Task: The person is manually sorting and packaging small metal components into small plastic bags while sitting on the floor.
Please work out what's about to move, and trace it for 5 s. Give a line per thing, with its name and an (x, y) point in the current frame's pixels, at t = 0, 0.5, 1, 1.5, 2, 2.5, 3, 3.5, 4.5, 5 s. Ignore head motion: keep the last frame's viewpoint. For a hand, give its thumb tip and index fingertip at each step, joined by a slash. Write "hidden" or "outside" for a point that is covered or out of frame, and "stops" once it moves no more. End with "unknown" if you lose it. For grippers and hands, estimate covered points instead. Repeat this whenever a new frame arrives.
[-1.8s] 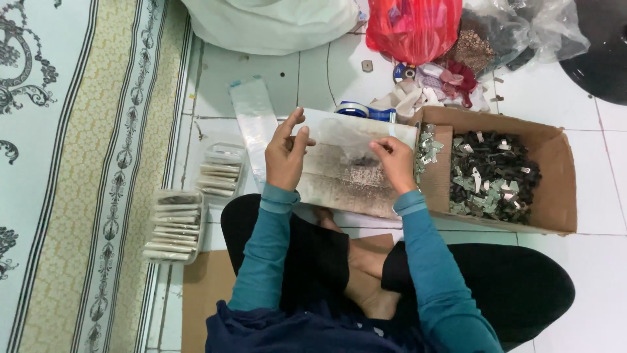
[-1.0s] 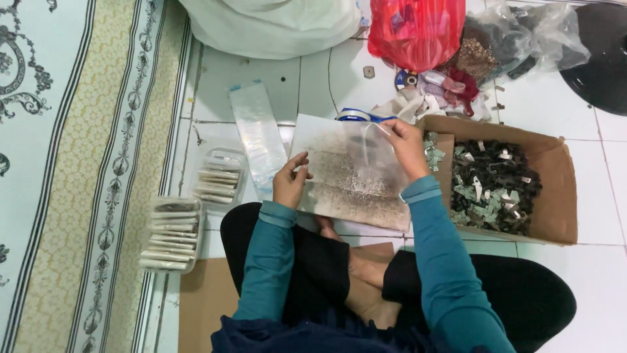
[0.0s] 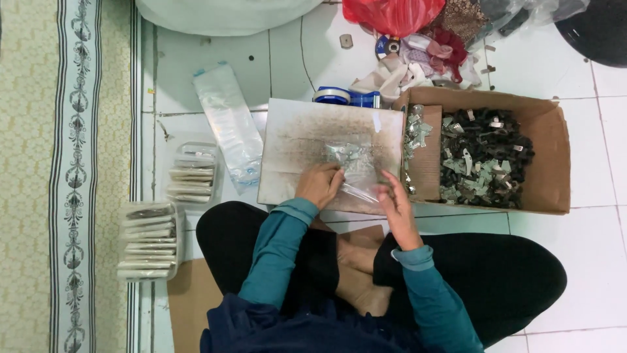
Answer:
clear plastic bag of metal parts: (353, 172) (359, 182) (354, 190) (353, 182) (349, 176) (350, 173) (351, 173) (350, 180) (347, 168) (346, 168)
left hand: (345, 168)/(341, 180) (346, 169)/(347, 160) (353, 186)/(356, 161) (348, 193)/(347, 165) (344, 189)/(345, 161) (344, 190)/(346, 162) (331, 197)/(344, 175) (326, 206)/(342, 183) (333, 175)/(329, 175) (328, 181)/(336, 165)
right hand: (379, 192)/(382, 169) (380, 214)/(385, 185) (389, 201)/(387, 192) (367, 170)/(357, 157) (364, 208)/(356, 198) (356, 222)/(337, 203) (382, 213)/(357, 192) (368, 197)/(366, 191) (365, 178)/(358, 168) (363, 176)/(353, 164)

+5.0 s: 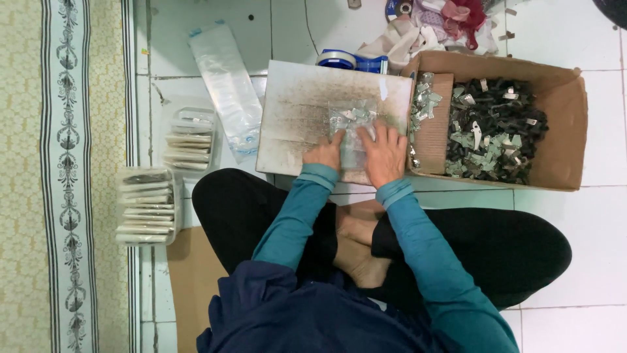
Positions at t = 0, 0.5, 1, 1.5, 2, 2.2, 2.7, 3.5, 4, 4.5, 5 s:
clear plastic bag of metal parts: (352, 133) (353, 132) (354, 131) (354, 129) (354, 121) stops
left hand: (332, 147)/(341, 130) (339, 136)/(340, 125) (340, 142)/(346, 126) (342, 165)/(339, 143) (345, 137)/(339, 130) (340, 131)/(334, 124) (338, 137)/(337, 131) (340, 144)/(336, 135) (332, 133)/(330, 121) (344, 136)/(346, 128) (344, 135)/(342, 132)
right hand: (369, 142)/(359, 129) (375, 139)/(366, 124) (374, 142)/(365, 123) (362, 167)/(367, 137) (372, 137)/(376, 135) (370, 127)/(375, 122) (366, 135)/(370, 128) (374, 137)/(375, 133) (366, 127)/(372, 125) (364, 122)/(371, 118) (362, 128)/(359, 123)

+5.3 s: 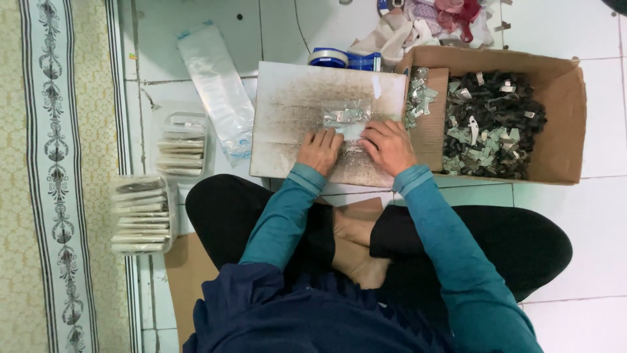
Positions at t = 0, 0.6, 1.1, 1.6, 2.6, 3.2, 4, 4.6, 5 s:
left hand: (340, 137)/(337, 136) (335, 140)/(331, 138) (332, 139)/(321, 142) (339, 140)/(341, 135) (329, 132)/(323, 125) (348, 154)/(362, 129) (356, 155)/(364, 132) stops
right hand: (359, 139)/(363, 135) (367, 135)/(369, 137) (365, 138)/(372, 135) (361, 143)/(363, 135) (367, 129)/(375, 125) (365, 133)/(373, 129) (371, 63)/(373, 58) (378, 53)/(380, 57) (383, 52)/(386, 54)

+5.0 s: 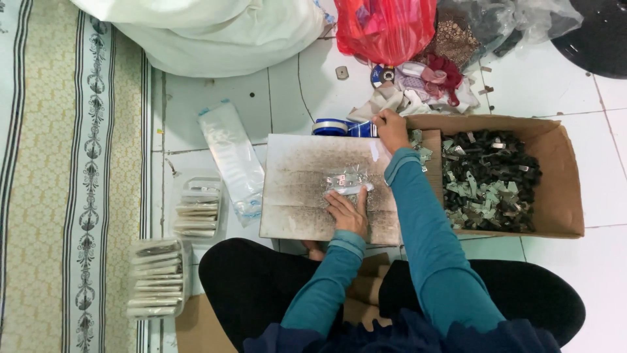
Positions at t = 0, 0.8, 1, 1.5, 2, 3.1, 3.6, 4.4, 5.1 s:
clear plastic bag of metal parts: (348, 182) (349, 183) (347, 185) (346, 182) (343, 180) (342, 178) (358, 179) (266, 180) (213, 174)
strip of clear tape: hidden (382, 121) (380, 123) (384, 118) (345, 166) (351, 175) hidden hidden hidden
left hand: (358, 207)/(361, 185) (359, 207)/(363, 185) (357, 208)/(361, 186) (358, 205)/(362, 184) (358, 200)/(361, 180) (365, 195)/(365, 176) (354, 185)/(353, 179) (253, 175)/(256, 169) (213, 186)/(214, 177)
right hand: (372, 118)/(375, 119) (383, 129)/(385, 114) (382, 127)/(385, 116) (382, 122)/(389, 102) (355, 180)/(337, 147) (354, 179)/(338, 127) (376, 187)/(377, 173) (275, 179)/(278, 176) (244, 187)/(216, 179)

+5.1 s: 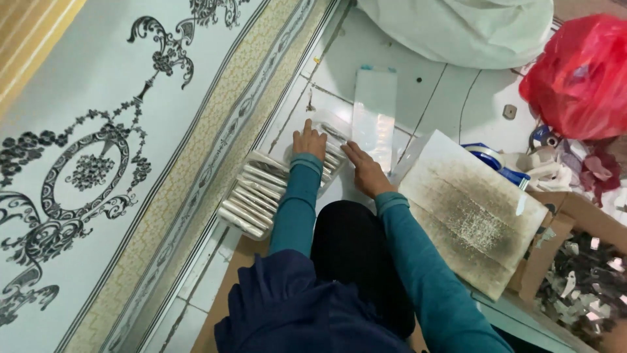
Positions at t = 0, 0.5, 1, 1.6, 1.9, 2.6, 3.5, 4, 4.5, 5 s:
clear plastic bag of metal parts: (333, 135) (337, 136) (315, 133) stops
handful of small metal pieces: hidden hidden hidden hidden hidden hidden (519, 261) (486, 251) stops
left hand: (317, 144)/(322, 136) (322, 150)/(328, 133) (412, 170)/(424, 155) (471, 267)/(472, 267) (487, 283)/(489, 272) (498, 258)/(512, 242) (494, 231)/(505, 238) (493, 228)/(501, 234) (490, 225)/(502, 233) (486, 222)/(500, 232)
right hand: (359, 165)/(341, 144) (364, 176)/(347, 143) (458, 200)/(474, 171) (551, 301)/(551, 285) (513, 271)/(519, 251) (478, 257)/(474, 249) (546, 271)/(549, 261) (494, 256)/(500, 246) (501, 258)/(502, 252) (500, 258)/(505, 249)

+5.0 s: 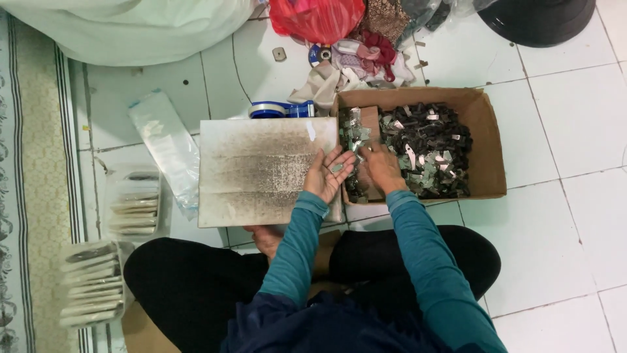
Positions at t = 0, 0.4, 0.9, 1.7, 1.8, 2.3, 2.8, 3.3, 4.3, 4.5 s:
handful of small metal pieces: (336, 168) (336, 166) (334, 165) (332, 168) (332, 168) (333, 170) (332, 170) (334, 170) (284, 161) (292, 164)
left hand: (318, 148)/(339, 146) (318, 148)/(339, 146) (317, 148)/(337, 144) (319, 148)/(337, 144) (318, 149)/(337, 144) (318, 148)/(338, 144) (317, 148)/(338, 143) (318, 148)/(339, 144) (257, 147)/(274, 131) (266, 136)/(279, 122)
right hand: (365, 163)/(364, 153) (367, 159)/(371, 156) (369, 146)/(371, 141) (355, 151)/(358, 145) (363, 150)/(366, 147) (370, 155)/(370, 150) (362, 146)/(361, 139) (366, 154)/(365, 150) (297, 164)/(290, 154) (316, 153)/(310, 146)

